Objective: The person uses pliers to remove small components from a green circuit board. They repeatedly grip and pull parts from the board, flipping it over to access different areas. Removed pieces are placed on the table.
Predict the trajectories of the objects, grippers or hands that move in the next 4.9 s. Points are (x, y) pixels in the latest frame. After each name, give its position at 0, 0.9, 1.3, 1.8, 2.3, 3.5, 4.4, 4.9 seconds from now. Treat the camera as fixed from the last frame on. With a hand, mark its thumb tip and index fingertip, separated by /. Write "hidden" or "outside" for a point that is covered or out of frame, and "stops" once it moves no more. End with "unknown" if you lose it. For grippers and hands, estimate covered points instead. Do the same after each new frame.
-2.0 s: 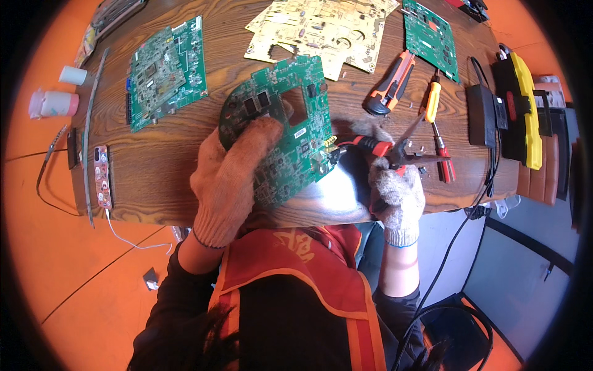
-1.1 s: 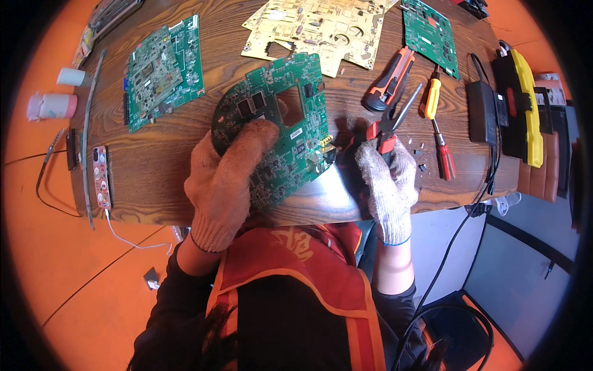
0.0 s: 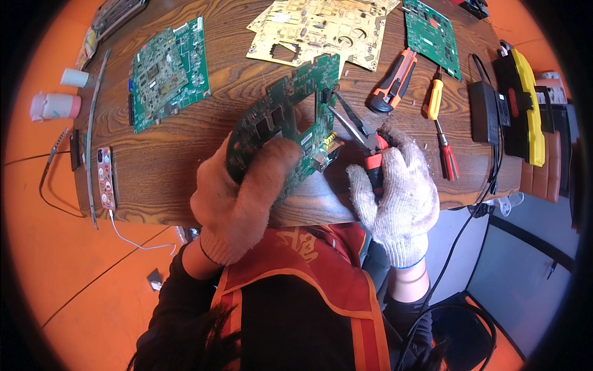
green circuit board with rounded edge and square cutout: (287, 130) (284, 133) (281, 122) (307, 120) (327, 121) (289, 142) (305, 168) (305, 171)
red and black long-nose pliers: (369, 143) (360, 142) (352, 144) (363, 151) (386, 163) (421, 178) (402, 159) (391, 168)
left hand: (286, 141)/(294, 121) (286, 145)/(291, 130) (279, 149)/(284, 124) (303, 154)/(298, 104) (314, 149)/(311, 119) (245, 125)/(267, 113) (284, 183)/(291, 151) (289, 177)/(291, 165)
right hand: (358, 173)/(378, 145) (347, 191)/(365, 147) (345, 202)/(372, 153) (336, 210)/(357, 160) (431, 241)/(358, 210) (401, 229)/(391, 176) (406, 178)/(427, 141) (385, 194)/(396, 161)

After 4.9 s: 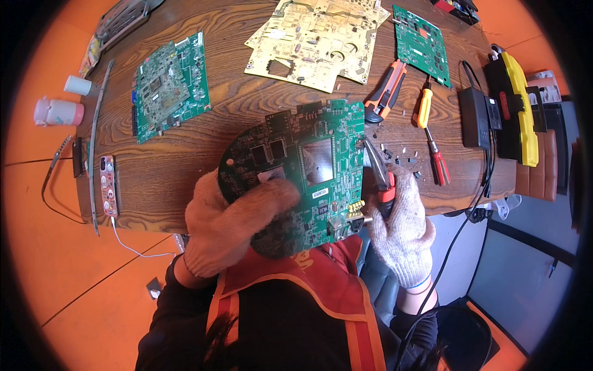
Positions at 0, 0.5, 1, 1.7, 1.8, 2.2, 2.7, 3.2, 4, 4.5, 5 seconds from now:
green circuit board with rounded edge and square cutout: (298, 179) (298, 181) (293, 180) (292, 175) (290, 175) (292, 171) (289, 179) (292, 176) (298, 179) (321, 185) (301, 158)
red and black long-nose pliers: (382, 176) (403, 170) (392, 164) (394, 159) (394, 158) (394, 152) (390, 152) (392, 151) (385, 203) (380, 223) (393, 163)
left hand: (283, 185)/(286, 174) (281, 185)/(281, 169) (282, 188)/(293, 155) (280, 173)/(285, 149) (281, 175)/(288, 148) (291, 181)/(296, 147) (280, 166)/(293, 149) (285, 175)/(294, 149) (263, 179)/(272, 144) (284, 156)/(303, 141) (276, 137)/(290, 123)
right hand: (377, 201)/(387, 169) (412, 185)/(425, 147) (408, 186)/(412, 146) (406, 184)/(408, 140) (409, 181)/(410, 138) (412, 163)/(412, 128) (411, 170)/(404, 129) (413, 157)/(411, 125) (376, 244)/(362, 229) (377, 264)/(361, 241) (399, 181)/(404, 147)

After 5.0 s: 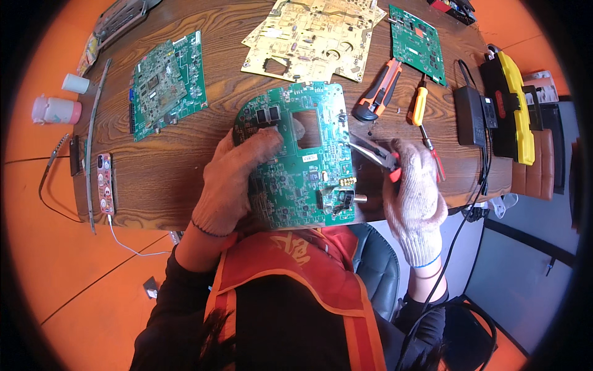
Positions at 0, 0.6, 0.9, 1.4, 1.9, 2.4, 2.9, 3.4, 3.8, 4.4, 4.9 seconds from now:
green circuit board with rounded edge and square cutout: (296, 155) (298, 162) (297, 165) (291, 154) (289, 160) (294, 169) (290, 173) (293, 171) (298, 173) (320, 186) (315, 174)
red and black long-nose pliers: (388, 160) (389, 150) (386, 148) (365, 185) (387, 157) (369, 151) (400, 169) (387, 163) (384, 157) (402, 176) (401, 159)
left hand: (272, 133)/(286, 120) (289, 158)/(294, 141) (300, 160)/(306, 143) (279, 156)/(287, 136) (278, 157)/(282, 143) (297, 167)/(302, 149) (264, 149)/(273, 131) (276, 169)/(285, 143) (297, 178)/(300, 160) (268, 161)/(293, 149) (278, 156)/(296, 143)
right hand: (394, 178)/(399, 143) (403, 165)/(407, 128) (401, 155)/(405, 131) (356, 222)/(350, 217) (391, 175)/(398, 139) (387, 161)/(388, 138) (378, 190)/(386, 164) (402, 177)/(402, 143) (402, 164)/(404, 145) (368, 208)/(365, 187) (392, 163)/(403, 135)

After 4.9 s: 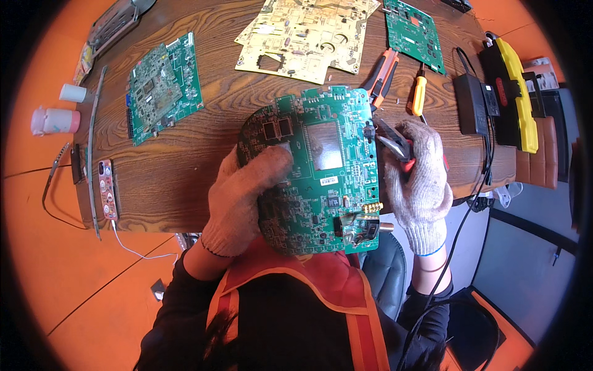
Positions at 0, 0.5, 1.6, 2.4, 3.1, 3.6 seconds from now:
green circuit board with rounded edge and square cutout: (313, 170) (312, 167) (286, 180) (288, 171) (285, 166) (291, 170)
red and black long-nose pliers: (402, 150) (398, 146) (357, 228) (382, 156) (368, 157) (396, 157)
left hand: (274, 153)/(293, 140) (274, 159)/(289, 145) (246, 171)/(264, 135) (277, 157)/(281, 145) (260, 150)/(271, 141) (258, 155)/(272, 139)
right hand: (393, 156)/(403, 126) (393, 162)/(394, 135) (339, 272)/(332, 263) (396, 166)/(395, 139) (359, 167)/(368, 147) (384, 167)/(394, 132)

